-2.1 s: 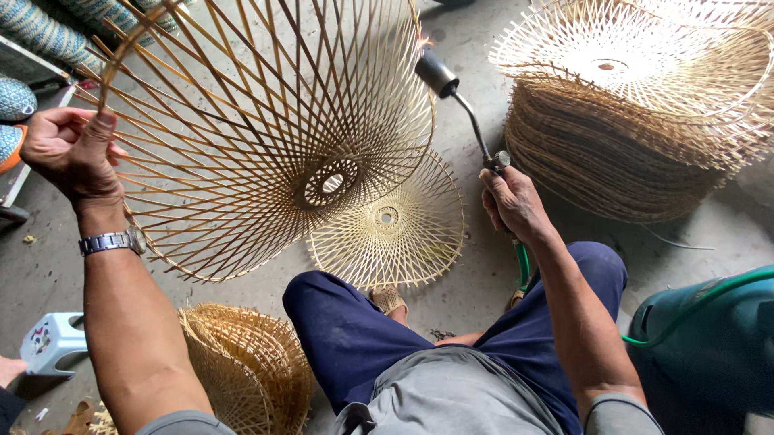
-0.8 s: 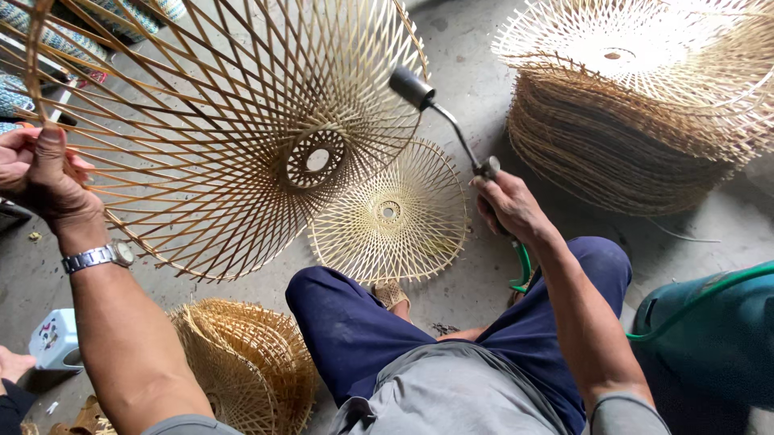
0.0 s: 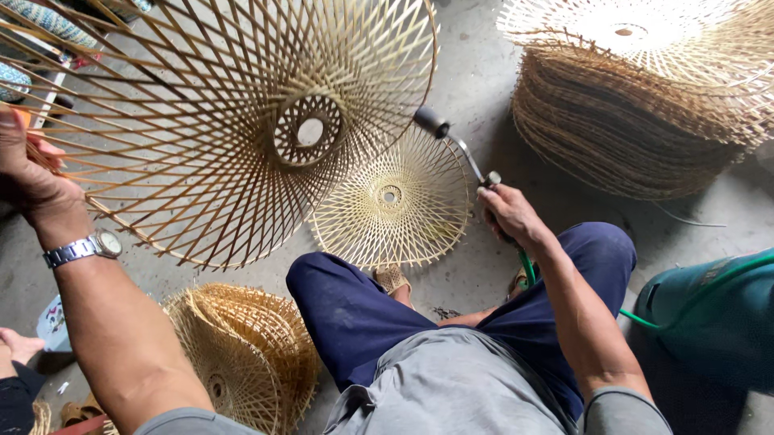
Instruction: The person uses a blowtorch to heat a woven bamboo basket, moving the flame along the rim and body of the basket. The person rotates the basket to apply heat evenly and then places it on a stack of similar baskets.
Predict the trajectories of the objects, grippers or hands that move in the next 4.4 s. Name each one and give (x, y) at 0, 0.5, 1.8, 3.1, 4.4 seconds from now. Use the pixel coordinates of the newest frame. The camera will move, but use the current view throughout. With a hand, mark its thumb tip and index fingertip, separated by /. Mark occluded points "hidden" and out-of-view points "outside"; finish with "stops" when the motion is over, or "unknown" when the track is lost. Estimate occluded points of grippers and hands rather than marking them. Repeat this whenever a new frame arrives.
round woven bamboo basket: (254, 115) (238, 107) (241, 102) (268, 113) (270, 112)
gas blowtorch with green hose: (472, 163) (447, 171) (432, 147) (436, 88) (468, 166)
left hand: (10, 123)/(23, 130) outside/(18, 127) (49, 117)/(38, 131) (88, 128)/(77, 147) (66, 112)/(64, 132)
right hand: (482, 188)/(484, 205) (458, 201)/(466, 218) (447, 190)/(452, 206) (445, 124)/(448, 140) (473, 188)/(478, 206)

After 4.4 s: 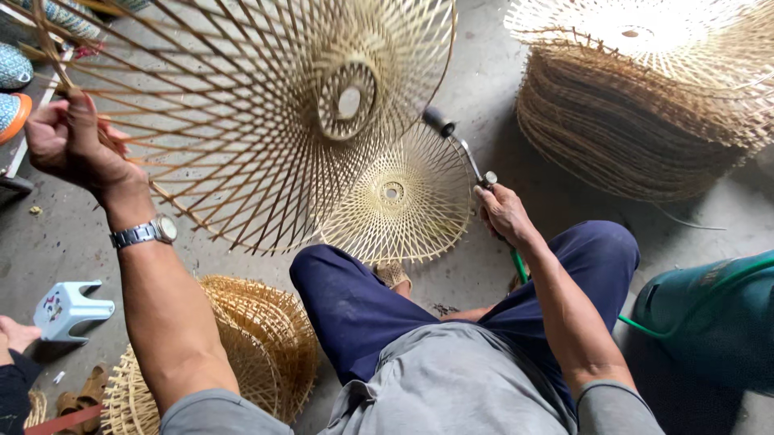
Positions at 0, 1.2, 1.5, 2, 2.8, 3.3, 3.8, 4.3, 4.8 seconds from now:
round woven bamboo basket: (278, 103) (263, 87) (276, 81) (283, 93) (319, 100) (330, 100) (317, 102) (324, 107) (328, 105)
gas blowtorch with green hose: (473, 163) (457, 170) (455, 155) (431, 160) (437, 159) (434, 198) (439, 204) (453, 161) (481, 110)
left hand: (75, 95)/(72, 116) (29, 65)/(58, 88) (69, 71)/(84, 98) (126, 90)/(125, 114) (181, 90)/(172, 108) (188, 82)/(175, 101) (161, 77)/(149, 94) (178, 87)/(163, 105) (198, 87)/(182, 102)
right hand: (478, 186)/(482, 204) (469, 212)/(468, 224) (467, 196)/(469, 210) (451, 200)/(453, 212) (453, 206)/(452, 209) (456, 237)/(457, 236) (462, 230)/(463, 241) (476, 199)/(478, 211) (493, 153)/(486, 162)

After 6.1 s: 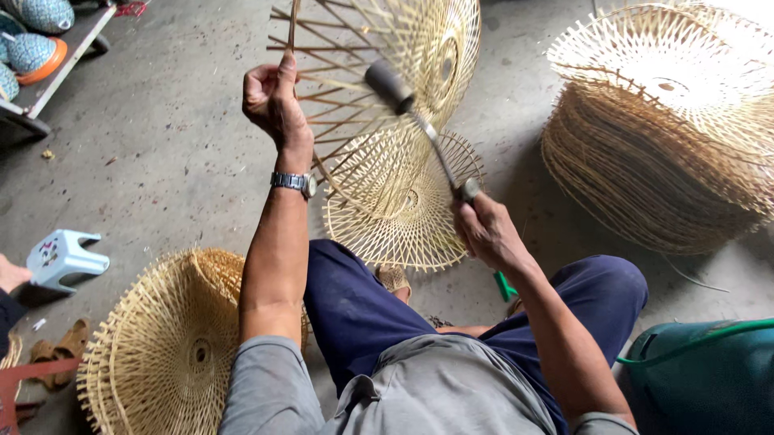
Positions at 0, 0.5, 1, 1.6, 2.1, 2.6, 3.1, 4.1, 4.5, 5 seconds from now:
round woven bamboo basket: (389, 79) (368, 86) (334, 89) (303, 71) (306, 72) (344, 85) (353, 91) (381, 96) (394, 101) (424, 157)
gas blowtorch with green hose: (443, 161) (436, 212) (458, 200) (491, 166) (499, 156) (493, 165) (484, 168) (446, 209) (562, 140) (630, 84)
left hand: (286, 57)/(281, 73) (232, 32)/(230, 48) (143, 5)/(144, 25) (85, 1)/(93, 19) (95, 11)/(105, 32) (155, 21)/(150, 42) (204, 28)/(189, 37) (266, 28)/(265, 31) (301, 30)/(295, 42) (374, 80)/(360, 83)
right hand: (457, 203)/(456, 216) (461, 252)/(467, 266) (476, 237)/(484, 258) (500, 195)/(507, 215) (503, 182)/(506, 203) (504, 208)/(504, 224) (498, 206)/(496, 218) (473, 244)/(486, 261) (536, 197)/(544, 192) (591, 132)/(607, 114)

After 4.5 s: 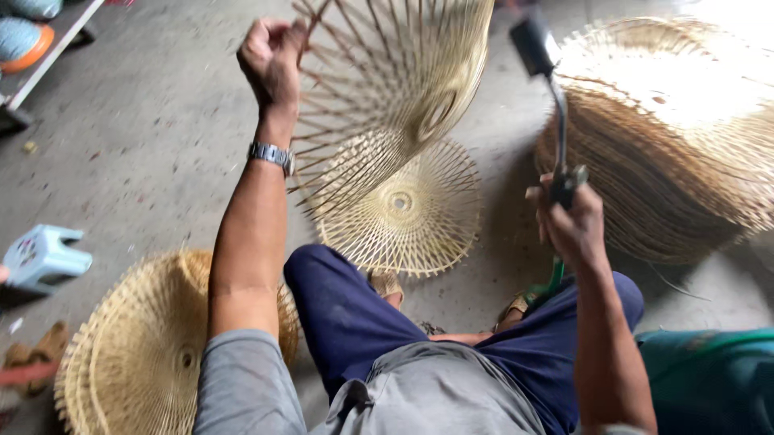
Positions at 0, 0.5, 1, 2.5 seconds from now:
round woven bamboo basket: (393, 97) (423, 154) (425, 176) (439, 141)
gas blowtorch with green hose: (561, 139) (629, 84) (550, 111) (682, 155)
left hand: (299, 22)/(293, 35) (373, 75)/(359, 78) (351, 78)/(344, 71) outside/(365, 0)
right hand: (534, 195)/(542, 191) (590, 131)/(606, 114) (521, 168)/(536, 160) (616, 207)/(627, 206)

